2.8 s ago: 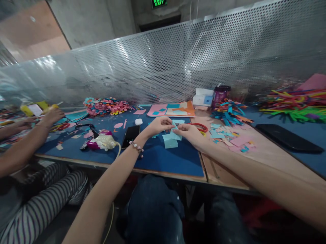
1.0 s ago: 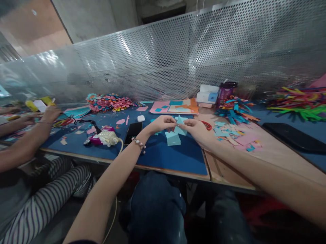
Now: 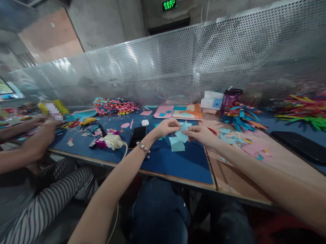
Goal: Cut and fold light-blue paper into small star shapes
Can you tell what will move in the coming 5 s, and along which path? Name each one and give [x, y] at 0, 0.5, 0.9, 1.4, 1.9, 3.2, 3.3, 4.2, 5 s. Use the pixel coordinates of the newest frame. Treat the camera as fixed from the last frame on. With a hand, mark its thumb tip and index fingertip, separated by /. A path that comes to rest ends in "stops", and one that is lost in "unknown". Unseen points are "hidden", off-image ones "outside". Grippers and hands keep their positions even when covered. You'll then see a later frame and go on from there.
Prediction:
light-blue paper square: [183, 131] [182, 132] [182, 131] [181, 130] [183, 133] [181, 139] [181, 140] [177, 132] [177, 120]
left hand: [181, 129]/[179, 130] [180, 129]/[179, 129] [180, 128]/[178, 128] [180, 127]/[178, 127] [182, 131]/[180, 131] [181, 135]/[181, 136] [181, 136]/[181, 136] [179, 131]/[177, 131] [182, 128]/[182, 128]
right hand: [184, 133]/[188, 136] [184, 135]/[185, 137] [183, 134]/[187, 136] [183, 134]/[187, 137] [184, 132]/[190, 137] [183, 133]/[185, 133] [183, 133]/[185, 134] [186, 125]/[184, 131] [183, 127]/[183, 132]

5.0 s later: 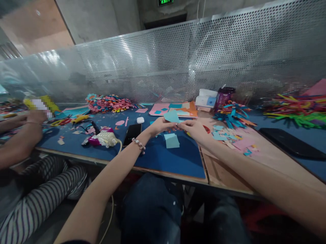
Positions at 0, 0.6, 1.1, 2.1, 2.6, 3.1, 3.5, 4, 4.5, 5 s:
light-blue paper square: [172, 117] [169, 116] [173, 123] [168, 110] [159, 107] stops
scissors with yellow and red handles: [197, 131] [191, 131] [182, 122] [186, 122] stops
left hand: [177, 124]/[177, 125] [173, 120]/[173, 121] [178, 127]/[179, 127] [173, 115]/[174, 115] [166, 111]/[165, 109] stops
right hand: [178, 123]/[178, 129] [188, 130]/[197, 130] [182, 125]/[188, 127] unknown

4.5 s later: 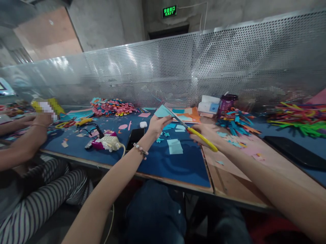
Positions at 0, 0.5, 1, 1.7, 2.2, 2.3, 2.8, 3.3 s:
left hand: [171, 117]/[169, 114] [170, 116]/[168, 115] [171, 117]/[169, 116] [171, 117]/[170, 117] [168, 116]/[168, 117] [167, 115]/[168, 117] [168, 116]/[166, 117] [164, 114]/[162, 115]
right hand: [190, 135]/[189, 134] [191, 135]/[190, 136] [192, 136]/[193, 138] [191, 135]/[193, 138] [189, 133]/[193, 138] [189, 133]/[193, 138] [187, 128]/[193, 134] [186, 134]/[195, 138]

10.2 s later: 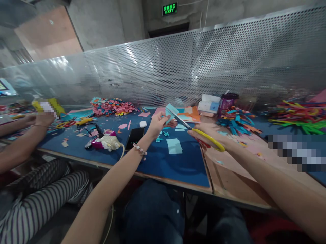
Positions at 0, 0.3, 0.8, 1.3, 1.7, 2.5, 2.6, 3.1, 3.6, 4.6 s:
light-blue paper square: [171, 113] [171, 113] [171, 112] [171, 113] [171, 113] [170, 115] [170, 115] [170, 115] [169, 115] [161, 117]
scissors with yellow and red handles: [194, 130] [194, 130] [194, 130] [194, 130] [194, 131] [192, 132] [192, 132] [191, 132] [191, 132] [197, 138]
left hand: [171, 115]/[169, 117] [171, 115]/[169, 117] [171, 115]/[169, 116] [171, 115]/[169, 117] [171, 116]/[168, 117] [169, 114]/[169, 118] [168, 114]/[169, 118] [168, 115]/[169, 117] [168, 115]/[169, 118] [161, 115]/[162, 119]
right hand: [187, 133]/[198, 137] [188, 133]/[197, 138] [188, 132]/[196, 138] [186, 133]/[197, 138] [187, 133]/[194, 138] [186, 134]/[196, 139] [185, 134]/[196, 139] [184, 134]/[195, 139] [184, 133]/[196, 139] [186, 135]/[185, 129]

